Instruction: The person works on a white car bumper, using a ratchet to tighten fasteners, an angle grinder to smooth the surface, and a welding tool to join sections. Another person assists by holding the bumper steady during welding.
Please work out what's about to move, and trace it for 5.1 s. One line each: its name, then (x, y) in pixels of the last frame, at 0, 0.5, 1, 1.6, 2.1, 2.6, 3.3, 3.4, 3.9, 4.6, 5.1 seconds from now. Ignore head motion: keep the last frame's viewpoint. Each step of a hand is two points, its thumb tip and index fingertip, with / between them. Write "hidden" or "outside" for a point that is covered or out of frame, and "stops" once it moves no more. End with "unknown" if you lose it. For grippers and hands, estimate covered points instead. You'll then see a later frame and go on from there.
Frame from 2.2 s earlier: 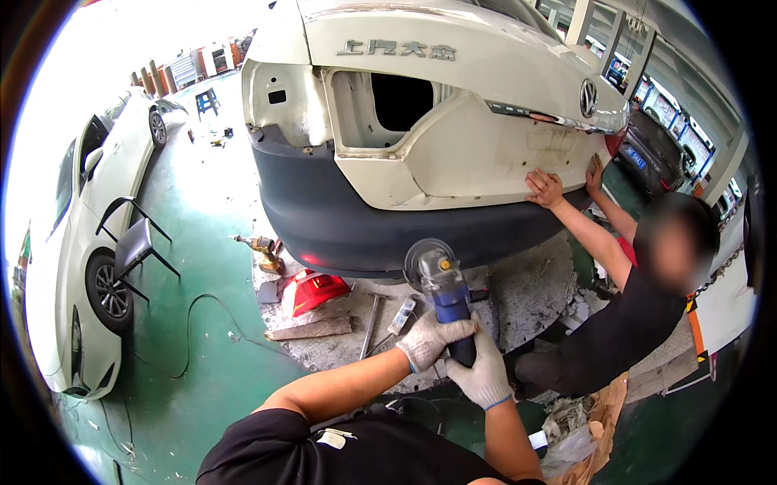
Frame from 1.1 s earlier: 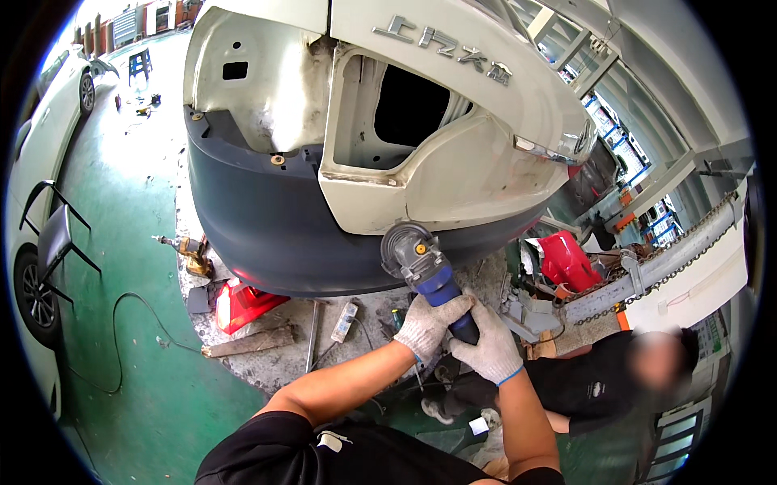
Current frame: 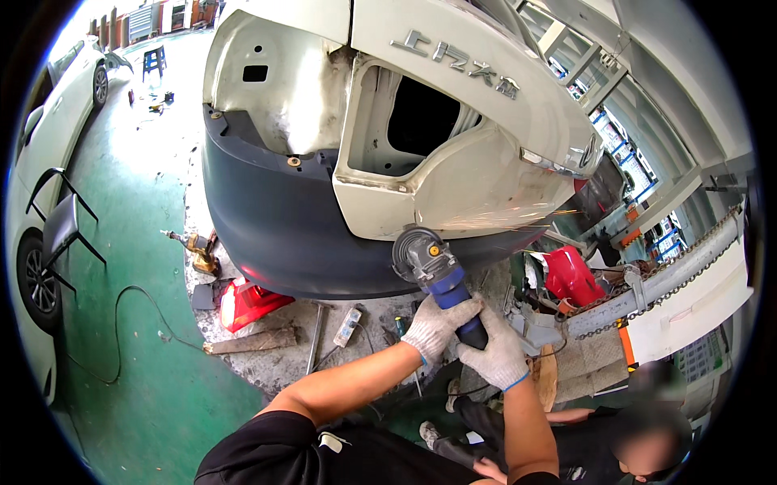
blue angle grinder: (444, 283) (439, 281) (435, 281) (427, 283) (426, 284) (434, 280) (437, 285) (439, 280) (441, 283) (446, 291) (439, 285)
left hand: (479, 304)/(472, 297) (473, 301)/(467, 296) (470, 301)/(463, 294) (462, 301)/(455, 297) (461, 302)/(451, 295) (470, 303)/(457, 295) (471, 304)/(460, 296) (473, 303)/(462, 296) (476, 303)/(464, 297) (477, 313)/(467, 304) (472, 306)/(463, 299)
right hand: (462, 347)/(480, 296) (459, 345)/(474, 291) (456, 346)/(471, 291) (452, 350)/(463, 294) (452, 350)/(462, 294) (455, 347)/(468, 292) (456, 349)/(473, 297) (458, 348)/(474, 297) (460, 348)/(478, 295) (461, 356)/(480, 306) (457, 353)/(473, 300)

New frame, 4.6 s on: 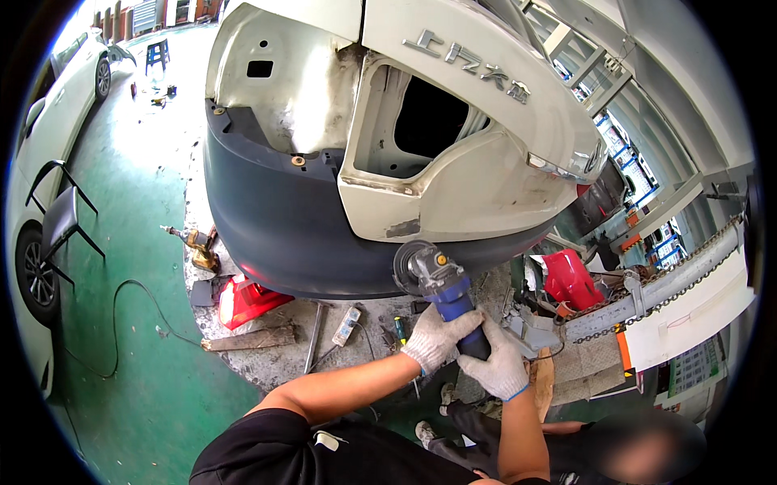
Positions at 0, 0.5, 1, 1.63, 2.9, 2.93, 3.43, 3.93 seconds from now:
blue angle grinder: (448, 293) (442, 288) (444, 285) (434, 286) (458, 279) stops
left hand: (479, 317)/(469, 307) (475, 310)/(465, 302) (477, 307)/(465, 299) (468, 309)/(457, 300) (489, 293)/(479, 287) (490, 292)/(480, 286) (494, 295)/(487, 287) (492, 294)/(492, 282)
right hand: (462, 359)/(482, 309) (458, 356)/(475, 303) (465, 353)/(478, 298) (460, 355)/(471, 297) (490, 335)/(492, 281) (490, 334)/(493, 280) (493, 337)/(499, 282) (497, 336)/(502, 280)

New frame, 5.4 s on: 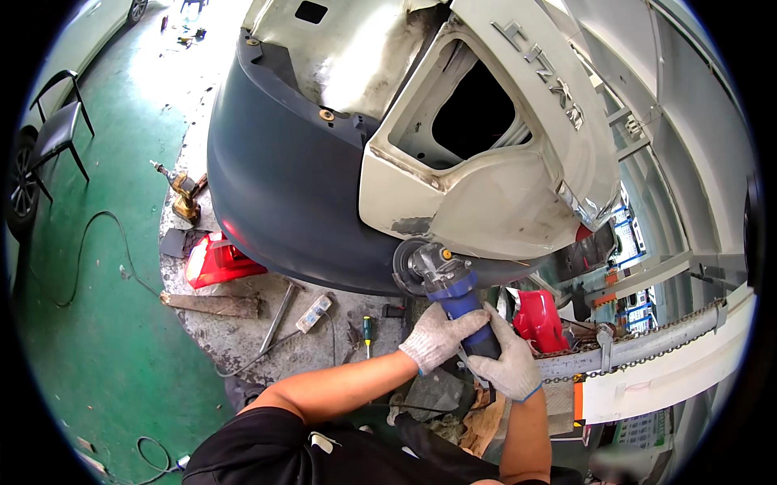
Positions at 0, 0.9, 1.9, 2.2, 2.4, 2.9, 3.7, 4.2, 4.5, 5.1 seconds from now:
blue angle grinder: (454, 291) (462, 290) (457, 293) (455, 294) (453, 294) (455, 295) (466, 307) (467, 301) stops
left hand: (483, 316)/(477, 307) (492, 319)/(487, 310) (481, 321)/(477, 304) (482, 321)/(481, 302) (481, 322)/(486, 299) (483, 322)/(494, 298) (486, 333)/(444, 318) (489, 323)/(444, 313) (488, 322)/(451, 312) (491, 321)/(456, 312)
right hand: (471, 362)/(488, 308) (475, 364)/(495, 311) (478, 367)/(497, 309) (480, 367)/(497, 308) (480, 365)/(495, 308) (490, 363)/(499, 306) (479, 366)/(456, 337) (480, 360)/(456, 334) (481, 358)/(463, 330) (487, 359)/(468, 329)

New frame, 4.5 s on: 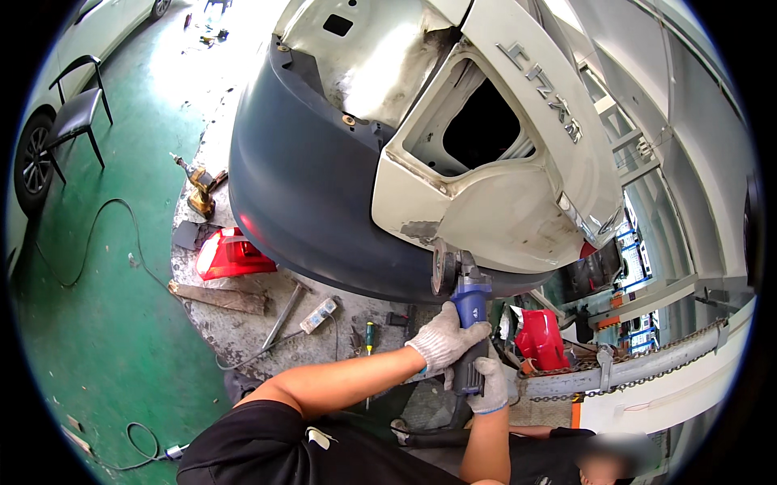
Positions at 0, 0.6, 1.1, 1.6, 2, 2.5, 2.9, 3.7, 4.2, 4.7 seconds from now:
blue angle grinder: (470, 306) (472, 304) (472, 305) (466, 306) (457, 302) (452, 299) (452, 299) (383, 377) (326, 395) (322, 403)
left hand: (488, 327)/(453, 317) (491, 326)/(458, 318) (493, 326)/(454, 318) (487, 328)/(457, 316) (478, 322)/(462, 307) (475, 321)/(464, 302) (471, 328)/(461, 303) (394, 406)/(392, 386) (328, 392)/(329, 396) (325, 394)/(329, 404)
right hand: (480, 362)/(464, 335) (485, 362)/(469, 334) (488, 358)/(465, 339) (478, 365)/(466, 334) (470, 365)/(468, 322) (464, 364)/(474, 314) (456, 367)/(472, 315) (367, 434)/(398, 394) (344, 456)/(349, 426) (337, 456)/(338, 426)

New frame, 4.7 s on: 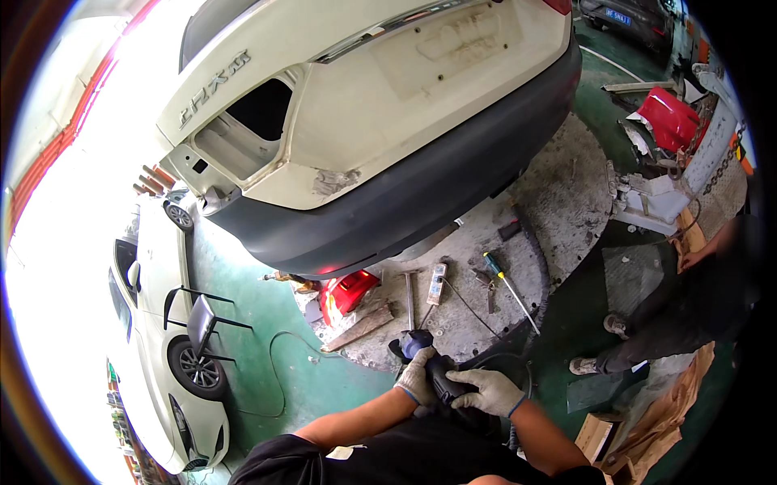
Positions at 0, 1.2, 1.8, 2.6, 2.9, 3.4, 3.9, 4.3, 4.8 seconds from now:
blue angle grinder: (427, 359) (497, 355) (484, 346) (441, 331) (412, 319) (413, 285) (413, 297) stops
left hand: (435, 349)/(448, 356) (346, 247)/(348, 187) (366, 236)/(362, 178) (433, 358)/(436, 364) (406, 347)/(403, 357) (414, 322)/(398, 313) (407, 327)/(388, 317) (406, 367)/(404, 365) (417, 387)/(413, 387)
right hand: (455, 405)/(451, 374) (484, 378)/(487, 373) (474, 371)/(479, 364) (430, 347)/(424, 355) (454, 358)/(454, 362) (498, 432)/(495, 439) (460, 472)/(453, 475) (477, 422)/(474, 425) (490, 355)/(491, 360)

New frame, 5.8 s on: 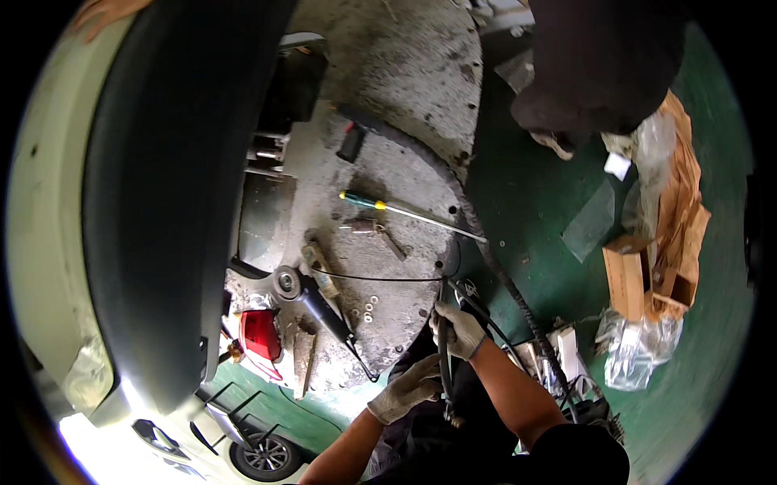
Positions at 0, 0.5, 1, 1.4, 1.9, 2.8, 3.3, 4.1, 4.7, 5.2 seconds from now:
ground cable with brass end: (448, 398) (307, 414) (257, 418) (238, 396) (136, 423) (112, 345) (97, 237) (97, 226) (102, 216) (91, 225)
black spot welding gun: (361, 125) (361, 125) (381, 137) (403, 151) (628, 299) hidden hidden hidden (65, 403) (70, 404)
left hand: (434, 387)/(440, 360) (315, 388)/(349, 377) (290, 417)/(305, 383) (264, 381)/(275, 364) (143, 406)/(152, 388) (120, 334)/(129, 309) (90, 226)/(117, 212) (98, 209)/(114, 218) (101, 195)/(117, 204) (93, 202)/(106, 214)
right hand: (440, 306)/(438, 316) (392, 194)/(405, 206) (371, 108)/(386, 119) (416, 162)/(412, 161) (622, 272)/(604, 263) unknown

